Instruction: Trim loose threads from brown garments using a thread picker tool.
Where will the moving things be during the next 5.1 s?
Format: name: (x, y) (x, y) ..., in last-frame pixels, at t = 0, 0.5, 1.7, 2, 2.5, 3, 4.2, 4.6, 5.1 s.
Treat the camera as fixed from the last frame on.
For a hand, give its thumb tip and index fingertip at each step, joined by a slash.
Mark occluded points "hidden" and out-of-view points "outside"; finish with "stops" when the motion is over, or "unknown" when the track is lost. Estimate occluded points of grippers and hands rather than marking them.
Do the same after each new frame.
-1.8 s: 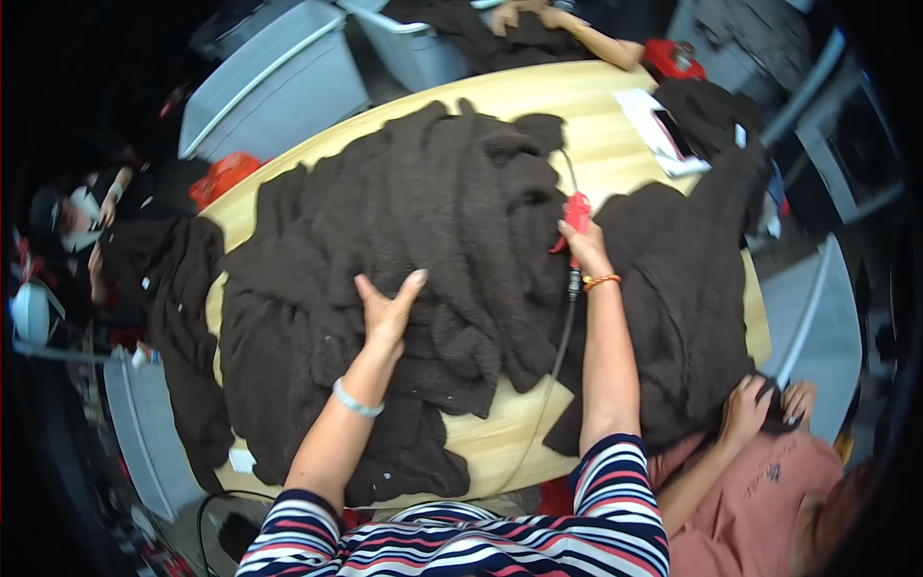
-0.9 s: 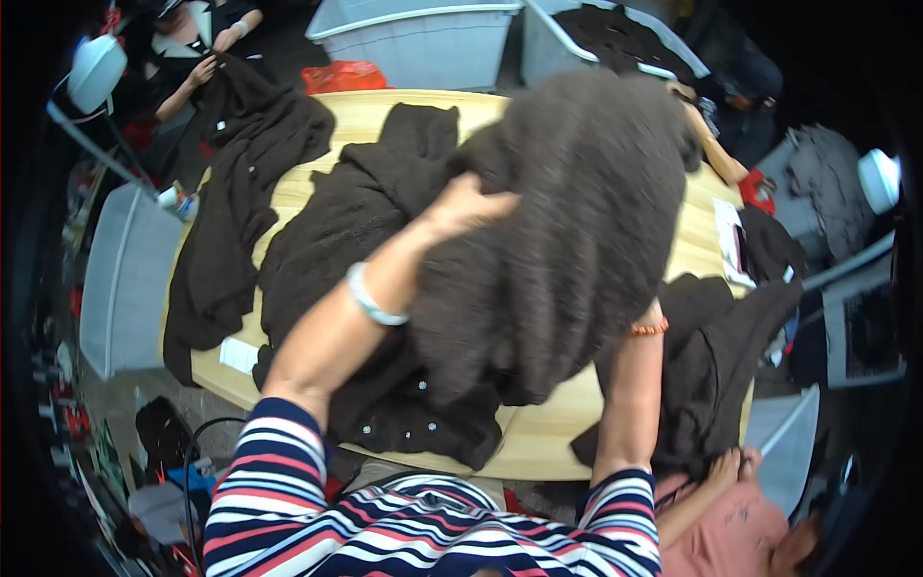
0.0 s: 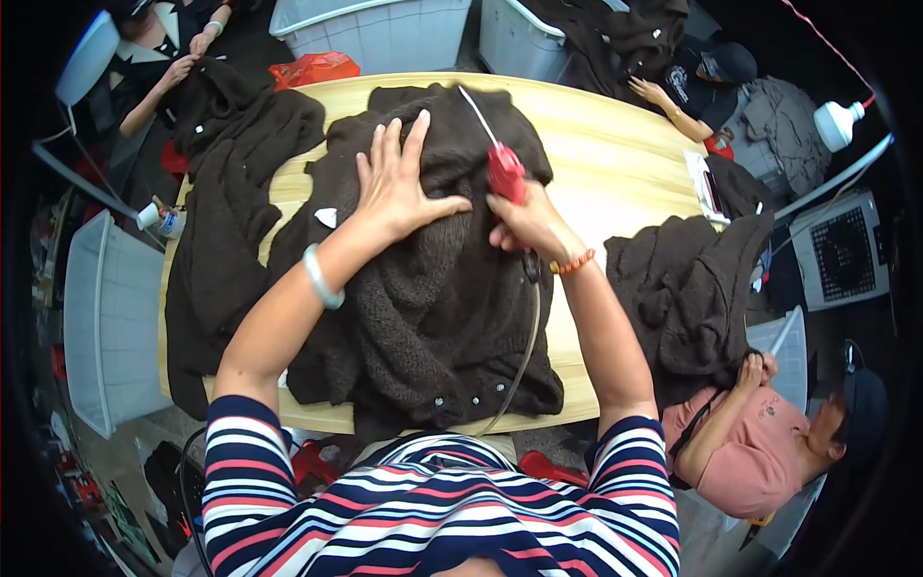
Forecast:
red-handled thread picker tool: (505, 172) (562, 219) (519, 128) (593, 231) (571, 275) (547, 279) (526, 327) (505, 341) (506, 370)
brown buttoned knit cardigan: (425, 245) (412, 223) (402, 228) (402, 228) (389, 239) (376, 243) (398, 237) stops
bundle of brown knit garments: (433, 260) (412, 262) stops
left hand: (450, 197)/(418, 114) (332, 142)/(314, 116) (399, 267)/(382, 221) (409, 356)/(399, 274) (233, 299)/(227, 279) (378, 398)/(372, 384) (444, 285)/(436, 234) (440, 285)/(435, 239) (439, 290)/(433, 243)
right hand: (489, 200)/(489, 201) (543, 230)/(541, 229) (496, 138)/(504, 147) (574, 234)/(573, 231) (554, 282)/(555, 275) (531, 289)/(531, 281) (521, 334)/(529, 320) (504, 350)/(519, 341) (504, 382)/(519, 372)

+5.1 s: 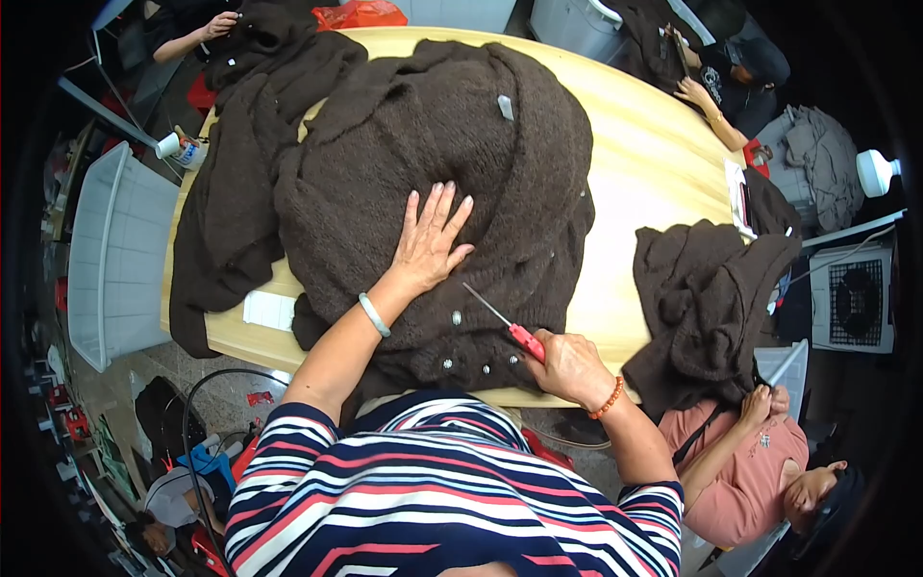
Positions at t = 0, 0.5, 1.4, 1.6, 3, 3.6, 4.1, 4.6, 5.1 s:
red-handled thread picker tool: (526, 342) (511, 395) (528, 340) (507, 392) (531, 345) (530, 282) (496, 278) (475, 308) (556, 290)
brown buttoned knit cardigan: (433, 188) (433, 188) (433, 188) (433, 188) (419, 189) (416, 176) (400, 200) (437, 191) (417, 189)
left hand: (468, 248)/(471, 199) (456, 349)/(463, 307) (466, 252)/(461, 201) (454, 307)/(463, 266) (89, 220)/(92, 206) unknown
right hand: (524, 354)/(539, 346) (512, 406)/(527, 403) (527, 362)/(538, 346) (513, 404)/(529, 396) (534, 361)/(536, 341) (515, 293)/(525, 283) (475, 294)/(487, 283) (456, 329)/(471, 320) (533, 306)/(542, 303)

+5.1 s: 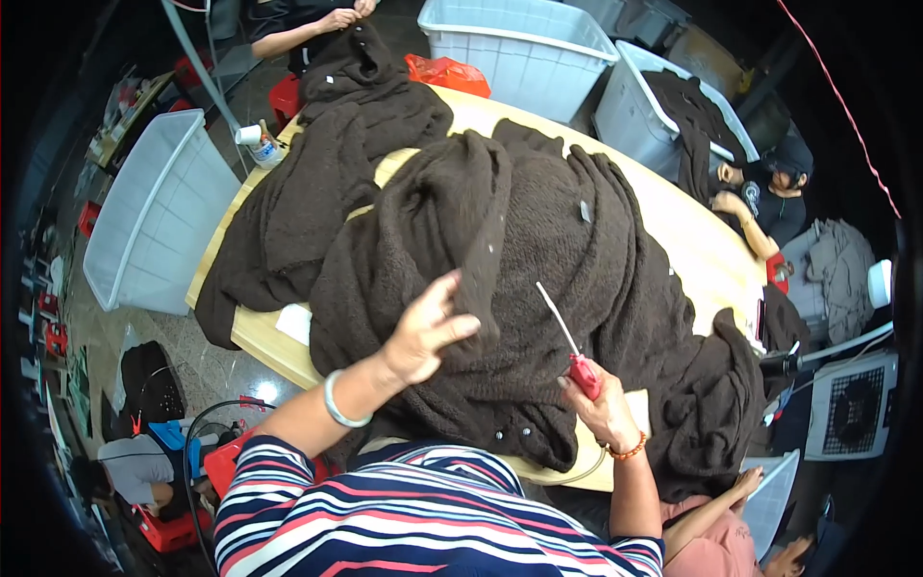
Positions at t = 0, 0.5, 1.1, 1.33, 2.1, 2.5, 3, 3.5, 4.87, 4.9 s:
red-handled thread picker tool: (584, 375) (546, 414) (538, 406) (544, 402) (556, 369) (542, 368) (552, 370) (553, 320) (550, 390) (552, 389)
left hand: (471, 314)/(475, 273) (469, 330)/(479, 326) (478, 315)/(476, 310) (480, 252)/(473, 244) (493, 267)/(486, 275) (487, 275)/(486, 279) (495, 212)/(484, 215) unknown
right hand: (562, 385)/(569, 384) (534, 427)/(549, 423) (530, 417)/(541, 404) (538, 411)/(546, 398) (547, 376)/(558, 370) (534, 377)/(549, 376) (543, 374)/(554, 366) (543, 325)/(558, 328) (539, 398)/(553, 394) (540, 396)/(554, 393)

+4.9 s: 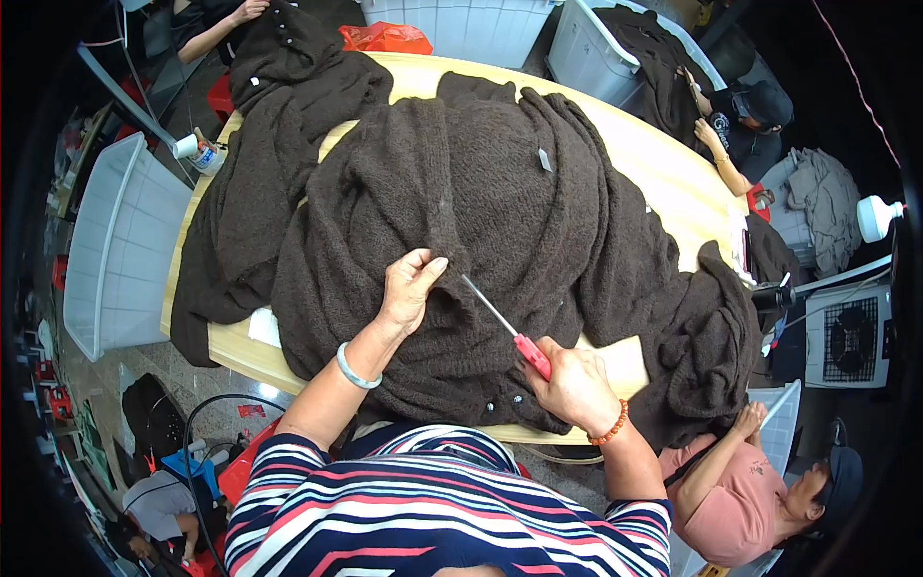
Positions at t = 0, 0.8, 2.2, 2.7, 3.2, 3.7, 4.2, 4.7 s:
red-handled thread picker tool: (534, 356) (518, 348) (495, 294) (501, 326) (497, 380) (510, 377) (548, 385) (528, 370)
brown buttoned knit cardigan: (447, 231) (445, 227) (444, 221) (447, 223) (446, 231) (442, 245) (442, 254) (429, 243)
left hand: (443, 260)/(446, 257) (441, 261)/(449, 253) (432, 216)/(437, 214) (433, 219)/(437, 216) (422, 262)/(422, 248) (410, 287)/(417, 284) (306, 299)/(304, 299) (324, 333)/(311, 307)
right hand: (523, 366)/(537, 360) (514, 356)/(529, 350) (493, 304)/(508, 300) (498, 339)/(513, 332) (499, 392)/(511, 381) (501, 393)/(516, 384) (535, 396)/(548, 389) (517, 377)/(533, 373)

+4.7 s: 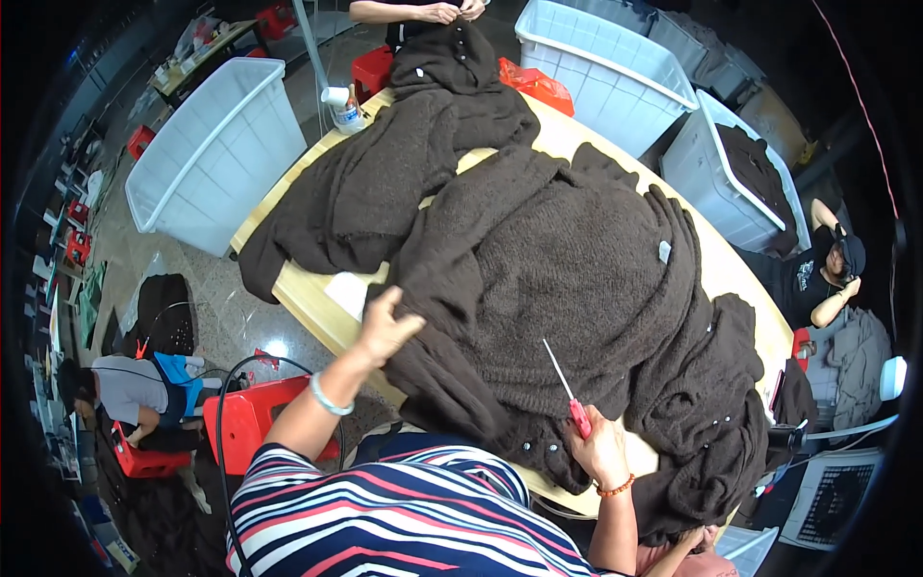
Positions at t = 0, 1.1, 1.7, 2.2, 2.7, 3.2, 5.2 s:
red-handled thread picker tool: (580, 420) (616, 434) (641, 463) (639, 441) (634, 414) (622, 396) (611, 454)
brown buttoned knit cardigan: (541, 281) (606, 307) (648, 297) (616, 279) (607, 271) (592, 263) (588, 282)
left hand: (417, 318)/(411, 291) (586, 296)/(615, 243) (608, 260)/(617, 252) (561, 318)/(568, 269) (596, 286)/(593, 286) (590, 294)/(588, 294) (557, 368)/(549, 357)
right hand: (569, 423)/(582, 424) (610, 437)/(619, 431) (634, 457)/(639, 451) (628, 441)/(632, 438) (624, 418)/(631, 418) (615, 405)/(626, 407) (610, 462)/(617, 455)

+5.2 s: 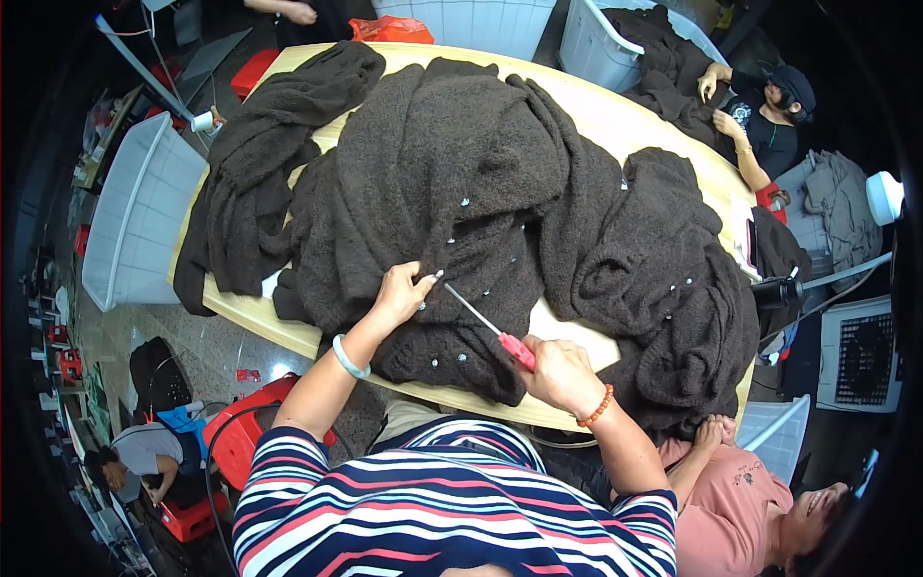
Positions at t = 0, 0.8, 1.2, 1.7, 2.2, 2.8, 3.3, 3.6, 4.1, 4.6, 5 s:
red-handled thread picker tool: (518, 352) (531, 339) (560, 319) (375, 265) (570, 223) (531, 279) (511, 273) (539, 236) (553, 315) (545, 340) (554, 344)
brown buttoned knit cardigan: (440, 180) (438, 168) (420, 197) (408, 188) (420, 171) (453, 186) (425, 175) (428, 154) (460, 164) (451, 167) (451, 169)
left hand: (436, 276)/(426, 267) (445, 206)/(448, 198) (488, 317)/(498, 316) (320, 305)/(334, 309) (395, 168)/(382, 178) (513, 305)/(512, 311) (322, 159)/(353, 146) outside (468, 198)/(485, 194) (481, 245)/(479, 247) (474, 236)/(482, 227)
right hand: (517, 361)/(528, 352) (526, 352)/(537, 346) (541, 327)/(551, 322) (385, 292)/(382, 251) (543, 249)/(539, 222) (508, 298)/(514, 268) (475, 293)/(479, 262) (491, 252)/(505, 226) (534, 318)/(543, 306) (533, 345)/(545, 338) (541, 354)/(553, 347)

